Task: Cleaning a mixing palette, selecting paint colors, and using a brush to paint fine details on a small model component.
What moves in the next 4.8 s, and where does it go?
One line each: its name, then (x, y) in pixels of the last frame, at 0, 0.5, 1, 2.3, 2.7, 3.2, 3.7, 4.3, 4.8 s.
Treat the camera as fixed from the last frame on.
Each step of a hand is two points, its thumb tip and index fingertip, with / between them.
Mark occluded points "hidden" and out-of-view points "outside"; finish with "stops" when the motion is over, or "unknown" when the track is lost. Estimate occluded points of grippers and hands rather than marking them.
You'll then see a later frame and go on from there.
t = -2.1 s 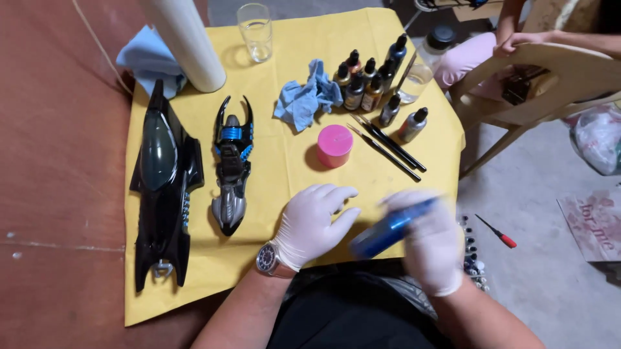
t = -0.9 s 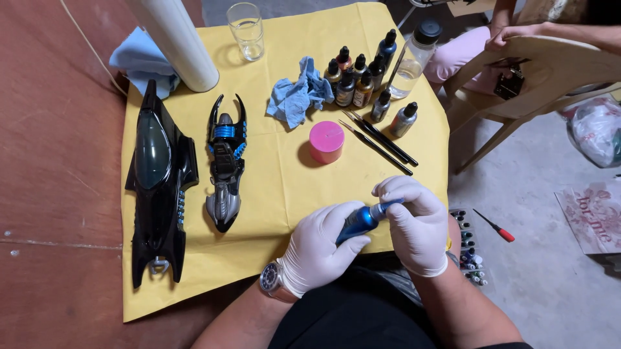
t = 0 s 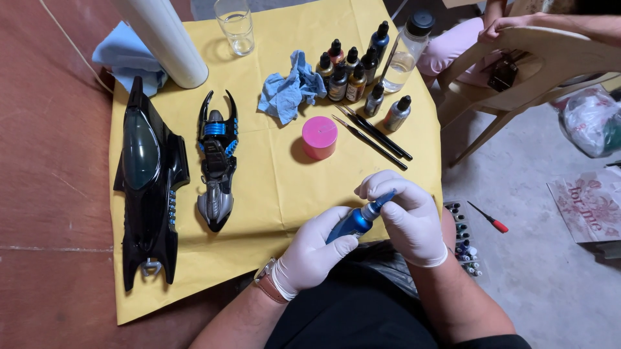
blue paint bottle: (352, 224) (345, 216) (281, 149) (285, 138) (285, 135) stops
small translucent blue nozzle cap: (384, 199) (402, 173) (374, 159) (361, 160) stops
left hand: (355, 236)/(362, 216) (350, 227)/(354, 203) (287, 161)/(281, 135) (276, 154)/(280, 127) (269, 149)/(282, 122) (270, 136)/(285, 117) (267, 139)/(283, 120) (266, 137)/(282, 119) (274, 149)/(279, 121)
right hand: (384, 205)/(372, 198) (403, 177)/(392, 165) (369, 164)/(374, 151) (364, 165)/(364, 156) stops

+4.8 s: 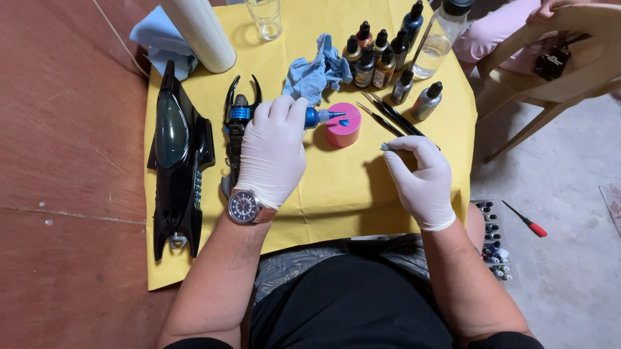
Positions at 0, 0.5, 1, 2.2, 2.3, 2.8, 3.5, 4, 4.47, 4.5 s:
blue paint bottle: (309, 117) (329, 145) (346, 182) (354, 188) (346, 181) (309, 90) (321, 88) (311, 89) stops
small translucent blue nozzle cap: (387, 147) (387, 136) (381, 178) (390, 184) (380, 178) (309, 75) (321, 70) (310, 70) stops
silver paint bottle with orange label: (426, 103) (426, 103) (426, 103) (426, 103) (426, 103) (426, 103) (426, 103) (426, 103) (437, 102) (439, 103)
black bottle cap: (435, 89) (435, 89) (435, 89) (435, 89) (435, 89) (435, 89) (435, 89) (435, 89) (427, 124) (426, 127)
left hand: (297, 134)/(303, 106) (326, 159)/(330, 129) (348, 194)/(354, 167) (356, 198)/(360, 170) (351, 190)/(351, 162) (314, 107)/(305, 81) (320, 97)/(315, 74) (318, 129)/(315, 101) (373, 179)/(371, 154) (376, 182)/(375, 155)
right hand: (388, 153)/(390, 143) (384, 140)/(389, 127) (379, 174)/(382, 175) (393, 183)/(391, 171) (403, 182)/(403, 161) (399, 175)/(400, 158) (395, 173)/(394, 159) (444, 129)/(453, 107) (444, 86)/(451, 82) (450, 88)/(457, 83)

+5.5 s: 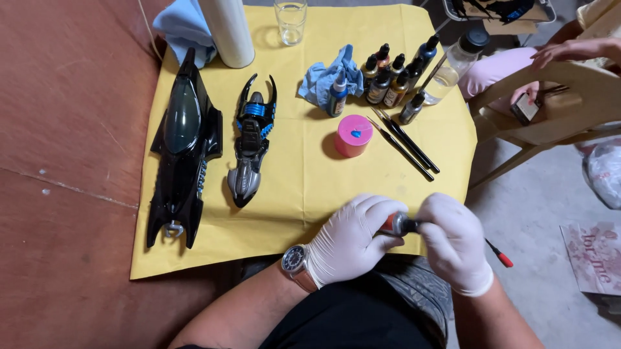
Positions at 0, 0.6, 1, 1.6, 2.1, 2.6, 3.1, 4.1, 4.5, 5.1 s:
silver paint bottle with orange label: (391, 224) (364, 321) (368, 325) hidden hidden (362, 261) (364, 303) (373, 236) (368, 249) (364, 239)
black bottle cap: (410, 226) hidden hidden hidden hidden (367, 269) (378, 255) (392, 235) (399, 249) (393, 234)
left hand: (401, 239)/(406, 212) (344, 325)/(386, 317) (349, 317)/(378, 328) (342, 324)/(359, 326) (356, 305)/(378, 318) (353, 302)/(364, 315) (344, 317)/(378, 322) (384, 251)/(380, 219) (383, 256)/(383, 249) (377, 241)/(381, 238)
right hand: (421, 223)/(415, 231) (471, 217)/(445, 220) (453, 206)/(435, 212) (434, 205)/(419, 212) (430, 201)/(417, 205) (430, 204)/(418, 218) (429, 207)/(416, 211) (397, 227)/(401, 244) (394, 253)/(398, 249) (394, 243)/(392, 228)

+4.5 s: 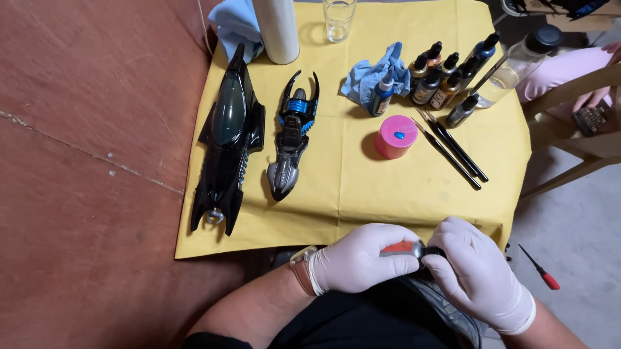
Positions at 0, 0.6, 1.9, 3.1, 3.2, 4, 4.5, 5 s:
silver paint bottle with orange label: (401, 251) (397, 240) (390, 226) (382, 126) stops
black bottle cap: (434, 254) (429, 237) (422, 220) (447, 175) (446, 174) (446, 174) (445, 174) (448, 168)
left hand: (416, 259)/(416, 252) (411, 243)/(416, 240) (403, 233)/(408, 218) (376, 131)/(390, 110) (376, 131)/(391, 110) (372, 129)/(391, 111) (371, 129)/(391, 112) (376, 134)/(387, 111)
right hand: (428, 257)/(433, 253) (429, 247)/(428, 232) (422, 232)/(420, 207) (443, 179)/(448, 163) (443, 180)/(448, 163) (443, 181)/(447, 164) (443, 180)/(447, 163) (445, 174)/(452, 157)

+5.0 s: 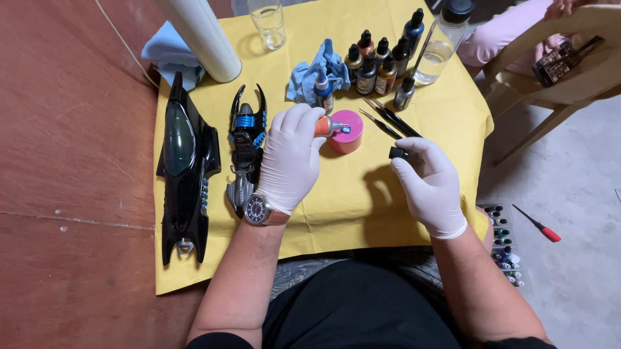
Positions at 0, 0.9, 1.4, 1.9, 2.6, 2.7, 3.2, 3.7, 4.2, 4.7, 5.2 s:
silver paint bottle with orange label: (321, 127) (361, 213) (365, 211) (365, 209) (455, 98) (445, 94) (436, 95) stops
black bottle cap: (398, 153) (387, 206) (390, 207) (384, 206) (470, 80) (459, 76) (445, 81) stops
black fine paintbrush: (402, 124) (402, 124) (402, 124) (402, 124) (402, 124) (402, 124) (402, 124) (403, 123) (413, 130) (391, 202) (414, 191)
left hand: (320, 135)/(323, 111) (368, 213)/(378, 204) (370, 216)/(376, 201) (370, 218)/(368, 194) (343, 158)/(307, 117) (348, 153)/(308, 107) (356, 150)/(320, 100) (357, 156)/(326, 106) (353, 155)/(326, 117) (376, 182)/(378, 174) (380, 174)/(377, 176)
right hand: (396, 160)/(398, 141) (385, 210)/(391, 206) (392, 209)/(395, 209) (390, 202)/(398, 210) (453, 90)/(463, 76) (447, 84)/(460, 72) (433, 123)/(438, 114) (427, 136)/(427, 135) (436, 147)/(438, 148) (414, 207)/(411, 218) (410, 198)/(409, 184)

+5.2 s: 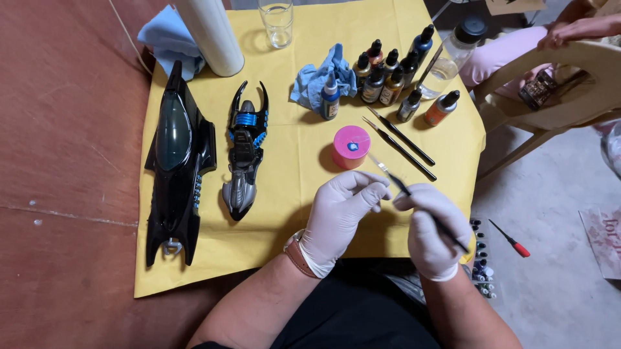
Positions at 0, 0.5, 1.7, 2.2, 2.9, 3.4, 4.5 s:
black fine paintbrush: (422, 205) (434, 165) (430, 155) (423, 152) (417, 151) (414, 152) (421, 150)
left hand: (386, 184)/(382, 186) (364, 171)/(329, 113) (361, 164)/(340, 128) stops
right hand: (414, 210)/(413, 196) (458, 161)/(440, 160) (406, 150)/(412, 153) (396, 148)/(401, 150) stops

